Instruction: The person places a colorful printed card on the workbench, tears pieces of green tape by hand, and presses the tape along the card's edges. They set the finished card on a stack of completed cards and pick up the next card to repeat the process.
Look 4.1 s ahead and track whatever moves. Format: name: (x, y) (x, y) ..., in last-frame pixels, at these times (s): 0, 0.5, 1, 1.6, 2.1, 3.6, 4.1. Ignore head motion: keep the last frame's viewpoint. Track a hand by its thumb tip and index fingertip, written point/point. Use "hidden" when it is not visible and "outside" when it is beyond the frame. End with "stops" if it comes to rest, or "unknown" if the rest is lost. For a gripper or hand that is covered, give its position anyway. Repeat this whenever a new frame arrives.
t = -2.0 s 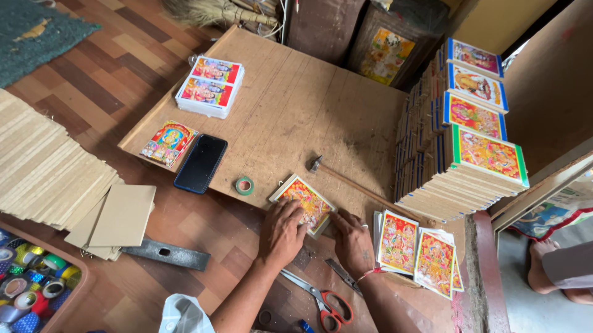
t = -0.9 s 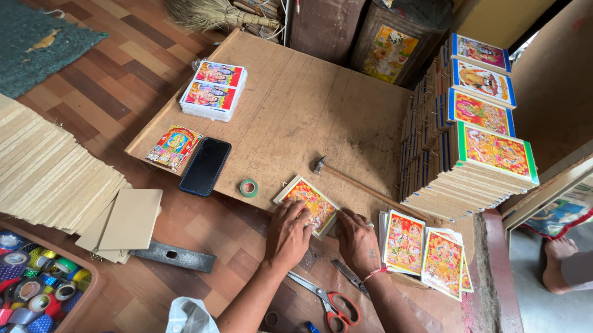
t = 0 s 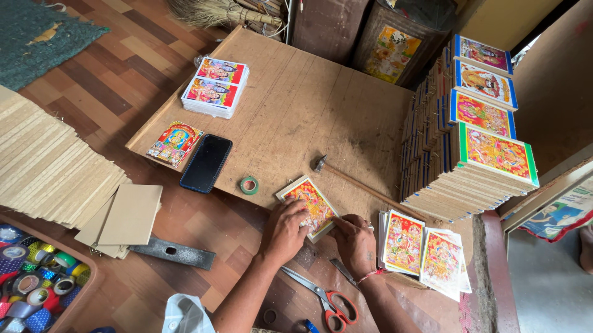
small wooden-handled hammer: (365, 188) (365, 188) (365, 188) (365, 188) (352, 175) (356, 190) (356, 190)
green tape roll: (248, 185) (248, 185) (248, 185) (248, 185) (248, 185) (318, 233) (316, 238)
left hand: (306, 225)/(304, 211) (307, 225)/(305, 212) (306, 221)/(303, 208) (308, 217)/(306, 202) (309, 219)/(307, 205) (313, 248)/(316, 233) (318, 251)/(311, 242)
right hand: (331, 229)/(333, 218) (331, 229)/(333, 218) (330, 224)/(332, 214) (343, 206)/(342, 196) (353, 179)/(350, 176) (325, 245)/(317, 225) (331, 237)/(325, 234)

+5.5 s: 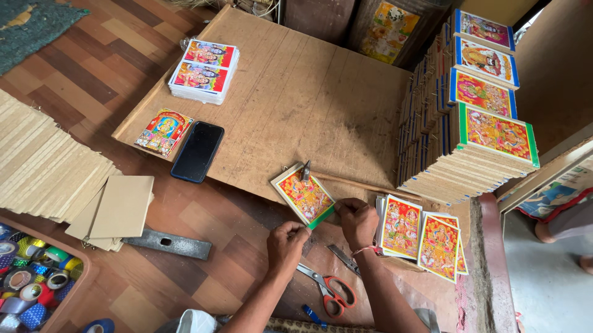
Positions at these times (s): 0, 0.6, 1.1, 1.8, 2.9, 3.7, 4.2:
utility knife with blue and red handle: (345, 260) (345, 260) (345, 260) (345, 260) (338, 247) (313, 231) (313, 229)
left hand: (307, 229)/(305, 232) (304, 227)/(303, 232) (305, 226)/(306, 231) (308, 227)/(310, 228) (308, 219)/(307, 205) stops
right hand: (340, 205)/(340, 202) (336, 204)/(338, 198) (335, 204)/(338, 199) (337, 199)/(341, 197) (346, 249)/(342, 241) (327, 239)/(318, 220) (331, 244)/(321, 223)

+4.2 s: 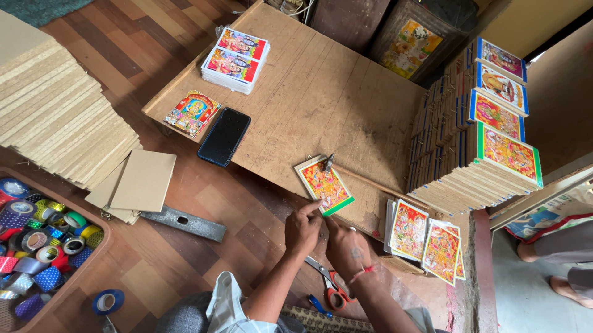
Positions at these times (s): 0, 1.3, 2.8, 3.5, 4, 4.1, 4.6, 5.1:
utility knife with blue and red handle: (329, 220) (351, 249) stops
left hand: (316, 216)/(321, 199) (305, 180)/(290, 162) (326, 233)/(318, 196) (322, 217)/(311, 224) (314, 211)/(310, 217) stops
right hand: (335, 239)/(328, 218) (347, 196)/(359, 183) (334, 220)/(327, 222) (348, 200)/(347, 199) stops

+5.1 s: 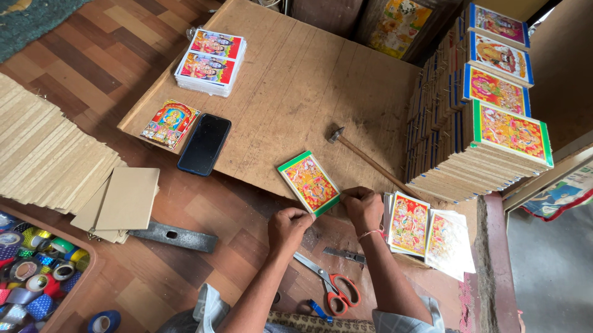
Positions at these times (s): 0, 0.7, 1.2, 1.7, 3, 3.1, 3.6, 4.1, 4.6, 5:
colorful deity card mounted on board: (309, 183) (309, 184) (312, 183) (308, 184) (315, 175) (316, 174) (315, 174) (313, 173) (321, 167) (503, 118)
utility knife with blue and red handle: (348, 255) (348, 255) (348, 255) (378, 266) (329, 216) (329, 216) (326, 215) (349, 235) (380, 262) (380, 262)
left hand: (312, 216)/(310, 219) (311, 217)/(311, 219) (314, 214)/(315, 219) (311, 215)/(301, 206) (317, 209)/(321, 190) (317, 209)/(321, 191) (316, 211)/(320, 191) (314, 208)/(315, 193) (294, 185)/(290, 170) (290, 181)/(289, 173)
right hand: (344, 197)/(346, 193) (341, 197)/(344, 193) (350, 191)/(350, 189) (334, 249)/(334, 244) (337, 222)/(328, 209) (337, 222)/(329, 208) (338, 228)/(328, 213) (321, 205)/(335, 183) (328, 201)/(344, 172) (515, 168)/(544, 132)

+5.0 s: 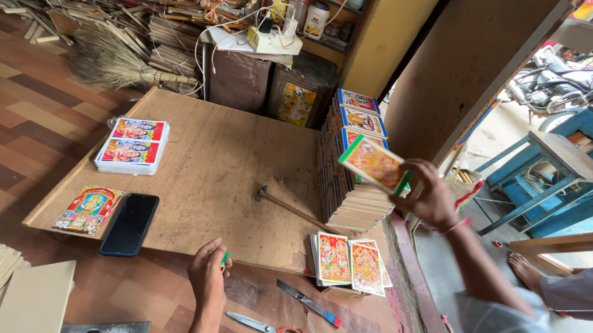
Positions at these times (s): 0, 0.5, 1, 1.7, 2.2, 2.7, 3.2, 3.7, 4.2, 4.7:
green tape roll: (223, 260) hidden hidden (106, 326) (199, 300) (224, 295) (227, 290) (225, 288) (222, 289) hidden
plain beige backing board: (37, 298) (37, 298) (22, 299) (159, 271) (253, 250) (234, 253) (234, 250) (234, 249) (237, 251) (241, 250)
red and yellow printed deity card: (335, 257) (335, 257) (335, 257) (335, 257) (335, 257) (329, 256) (331, 250) (330, 249) (324, 249) (303, 228)
left hand: (223, 248)/(221, 240) (219, 244)/(217, 240) (68, 308)/(34, 318) (117, 295)/(120, 302) (203, 260)/(214, 279) (233, 265)/(235, 277) (233, 260)/(237, 275) (232, 260)/(235, 270) (233, 261)/(232, 271) (236, 261)/(235, 260)
right hand: (393, 199)/(402, 171) (329, 247)/(334, 230) (274, 284)/(275, 271) (261, 276)/(260, 263) (281, 261)/(279, 246) (328, 265)/(338, 244) (316, 276)/(335, 256) (323, 269)/(330, 272) (319, 267)/(328, 268) (325, 245)/(325, 241)

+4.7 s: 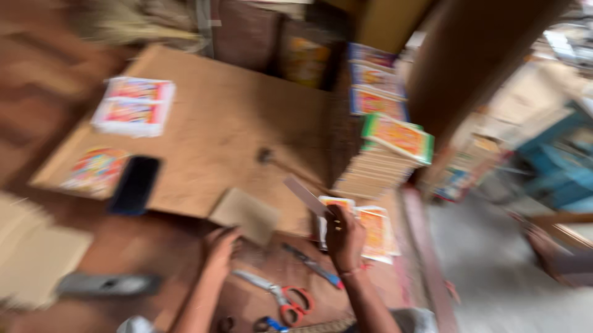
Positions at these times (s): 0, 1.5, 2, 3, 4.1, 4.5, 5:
plain beige backing board: (245, 216) (228, 208) (228, 208) (248, 212) stops
red and yellow printed deity card: hidden (261, 212) (249, 217) stops
red and yellow printed deity card: (308, 196) (265, 215) (321, 201) (346, 216) stops
left hand: (241, 225)/(241, 225) (253, 225)/(255, 230) (243, 225)/(246, 230) (239, 230)/(235, 232) (242, 228)/(239, 233) stops
right hand: (330, 214)/(330, 209) (286, 216)/(285, 210) (340, 206)/(341, 203) (266, 238)/(280, 223) (267, 227)/(277, 232) stops

